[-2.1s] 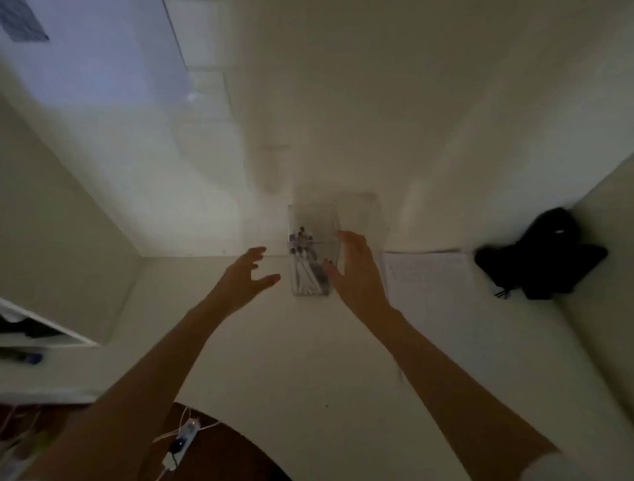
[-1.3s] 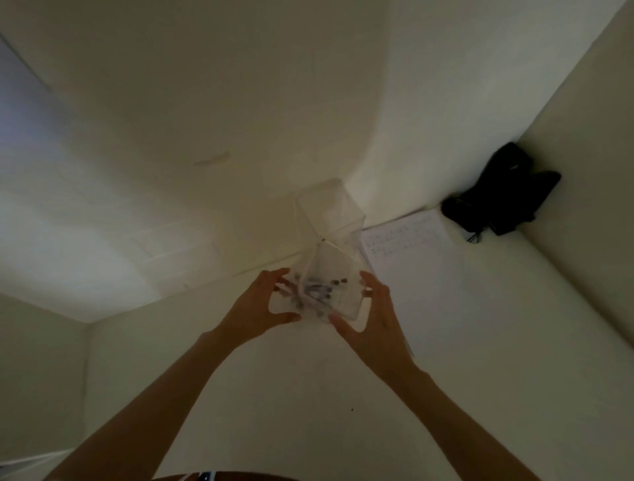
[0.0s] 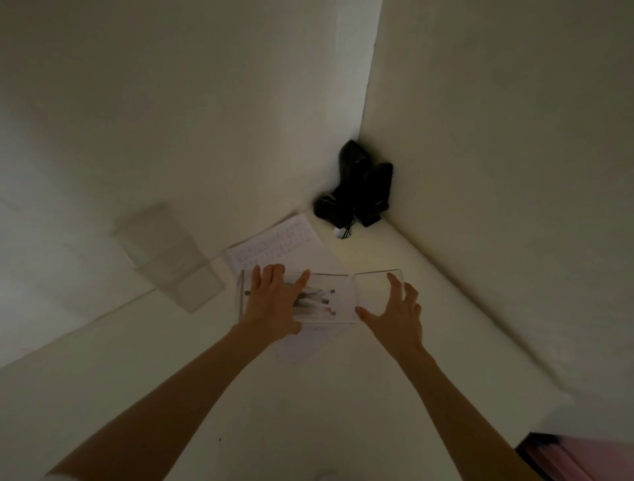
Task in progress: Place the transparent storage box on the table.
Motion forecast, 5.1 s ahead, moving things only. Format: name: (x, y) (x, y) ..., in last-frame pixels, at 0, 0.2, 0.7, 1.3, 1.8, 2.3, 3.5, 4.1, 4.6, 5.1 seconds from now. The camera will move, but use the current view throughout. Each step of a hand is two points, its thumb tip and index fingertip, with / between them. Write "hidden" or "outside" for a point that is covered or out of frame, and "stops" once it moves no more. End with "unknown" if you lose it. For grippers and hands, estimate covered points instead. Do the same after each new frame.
transparent storage box: (322, 297) (318, 296) (269, 303) (188, 325) (143, 355) (109, 322) (220, 321) (253, 302) (154, 341) (69, 351)
bunch of assorted pens: (305, 300) (322, 295) (374, 310) (353, 319) stops
left hand: (305, 320)/(307, 261) (303, 318)/(303, 259) (254, 333)/(251, 268) (169, 377)/(161, 298) (140, 395)/(101, 332) (91, 376)/(86, 334) (189, 358)/(193, 296) (224, 336)/(238, 279) (134, 375)/(127, 308) (82, 389)/(78, 360)
right hand: (356, 306)/(392, 272) (354, 305)/(389, 270) (308, 310)/(345, 272) (242, 334)/(283, 284) (162, 339)/(189, 302) (103, 364)/(135, 298) (286, 291)/(298, 280) (326, 287)/(337, 276) (213, 287)/(202, 305) (1, 368)/(87, 312)

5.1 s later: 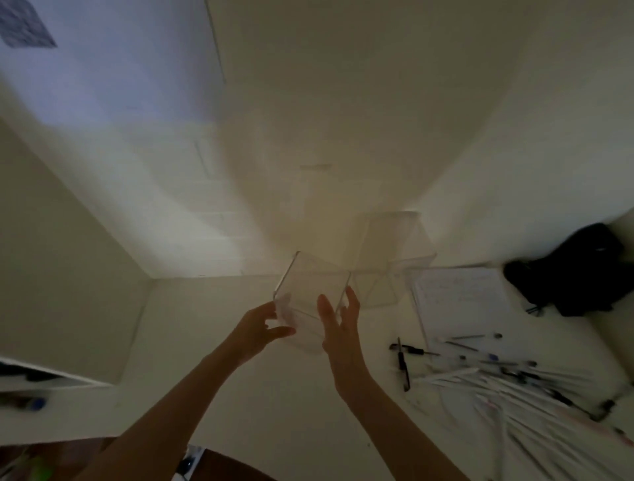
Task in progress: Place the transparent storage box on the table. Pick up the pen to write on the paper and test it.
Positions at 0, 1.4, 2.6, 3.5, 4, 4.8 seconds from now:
transparent storage box: (311, 300) (340, 260) (336, 278) stops
stack of written paper: (466, 317) (466, 317) (466, 317) (466, 317) (463, 319) (560, 299)
left hand: (295, 332)/(295, 306) (322, 295)/(307, 270) (426, 470)/(421, 405) (455, 333)/(434, 299) (455, 332)/(439, 297) (510, 292)/(493, 255)
right hand: (314, 299)/(341, 278) (346, 265)/(365, 264) (477, 466)/(481, 436) (504, 318)/(522, 307) (499, 306)/(507, 301) outside

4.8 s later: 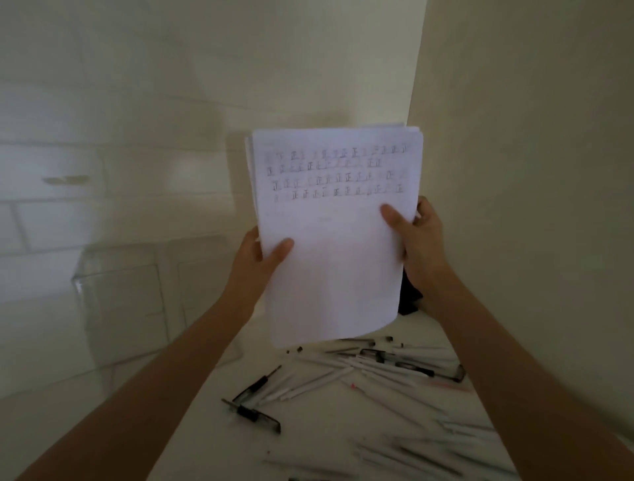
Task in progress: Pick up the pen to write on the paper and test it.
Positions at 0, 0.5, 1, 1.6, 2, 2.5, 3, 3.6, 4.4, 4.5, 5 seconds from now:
stack of written paper: (335, 233) (251, 375) outside outside outside outside outside outside outside stops
bunch of assorted pens: (396, 382) (396, 382) (396, 382) (396, 382) (426, 409) (459, 406) (468, 416) stops
clear pen with black grip and cap: (250, 414) (250, 414) (250, 414) (246, 396) (311, 391) (366, 396) (376, 393) (374, 383) (321, 413) (316, 419) (315, 431)
left hand: (296, 241)/(280, 227) (186, 350)/(185, 324) outside outside (133, 474)/(126, 461) (179, 463)/(168, 441) (229, 471)/(183, 445) (233, 479)/(221, 452) (286, 431)/(284, 424) (279, 430)/(278, 423) (298, 445)/(294, 436)
right hand: (381, 208)/(391, 200) (309, 352)/(322, 333) (273, 449)/(276, 407) (245, 403)/(250, 387) (316, 395)/(316, 386) (371, 401)/(373, 391) (389, 408)/(397, 401) (369, 404)/(380, 410) (327, 404)/(323, 411) (321, 414)/(317, 423) (314, 426)/(306, 436)

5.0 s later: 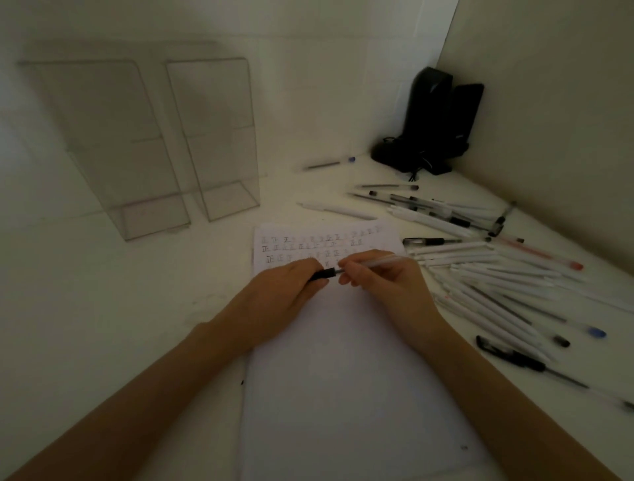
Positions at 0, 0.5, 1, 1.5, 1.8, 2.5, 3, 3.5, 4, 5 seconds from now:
clear pen with black grip and cap: (347, 269) (373, 252) (317, 247) (314, 247) (316, 247) (313, 248) (321, 247) (297, 251) (285, 256) (174, 239)
white retractable pen: (338, 211) (338, 211) (338, 211) (338, 211) (338, 211) (338, 211) (338, 211) (338, 211) (338, 211) (319, 179)
left hand: (330, 279)/(322, 275) (291, 290)/(271, 242) (274, 302)/(261, 259) (273, 303)/(267, 261) (275, 303)/(267, 262) (279, 302)/(267, 262) (238, 263)/(246, 245) (246, 259)/(246, 251) (256, 267)/(259, 262) (184, 242)/(178, 234)
right hand: (346, 264)/(338, 271) (400, 229)/(371, 242) (274, 245)/(287, 253) (282, 257)/(295, 265) (285, 258)/(298, 265) (282, 260)/(292, 266) (284, 228)/(299, 245) (289, 227)/(301, 252) (277, 231)/(292, 255) (334, 193)/(332, 191)

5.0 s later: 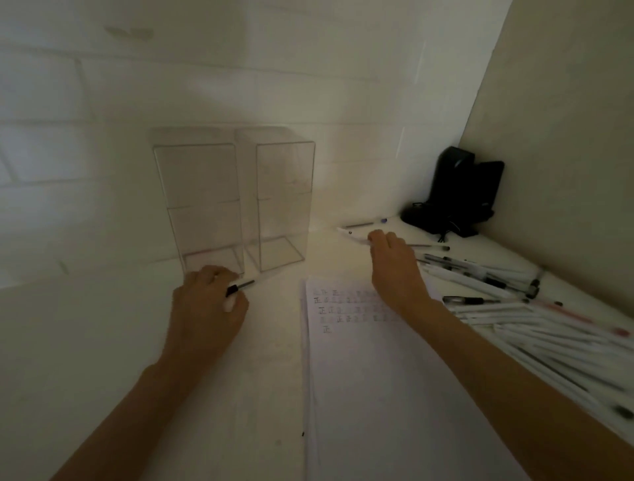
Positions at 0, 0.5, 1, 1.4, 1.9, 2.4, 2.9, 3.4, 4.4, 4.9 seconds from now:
white retractable pen: (362, 238) (380, 306) (397, 280) (381, 285) (374, 286) (373, 285) (368, 287) (346, 304) (290, 285) (261, 289)
left hand: (245, 290)/(236, 282) (330, 384)/(318, 303) (332, 380)/(319, 306) (331, 377)/(324, 305) (329, 370)/(326, 309) (329, 371)/(325, 309) (331, 371)/(326, 310) (328, 372)/(320, 303) (281, 302)/(282, 304) (334, 338)/(327, 324)
right hand: (376, 251)/(373, 249) (359, 302)/(389, 317) (376, 261)/(363, 296) (345, 301)/(357, 306) (340, 303)/(355, 307) (340, 304)/(355, 309) (335, 307)/(352, 312) (354, 295)/(343, 273) (347, 281)/(343, 263) (400, 284)/(389, 277)

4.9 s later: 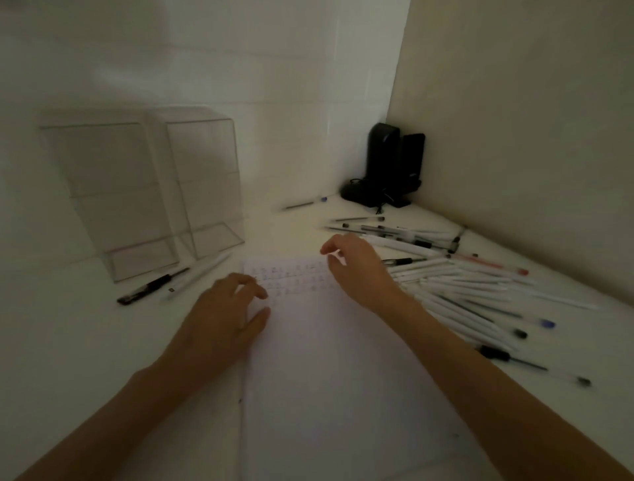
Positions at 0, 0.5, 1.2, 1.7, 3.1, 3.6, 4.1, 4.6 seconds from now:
white pen with blue label: hidden (417, 271) (326, 259) (304, 291) (319, 260) (320, 261) (318, 257) (276, 274)
left hand: (267, 308)/(264, 299) (260, 303)/(264, 303) (270, 309)/(251, 279) (275, 332)/(255, 278) (273, 330)/(270, 285) (273, 330)/(269, 285) (272, 331)/(269, 285) (275, 324)/(262, 271)
right hand: (332, 252)/(323, 248) (399, 268)/(395, 264) (305, 256)/(319, 267) (285, 267)/(282, 244) (288, 279)/(303, 282) (287, 277)/(300, 282) (285, 274)/(302, 281) (301, 254)/(295, 242)

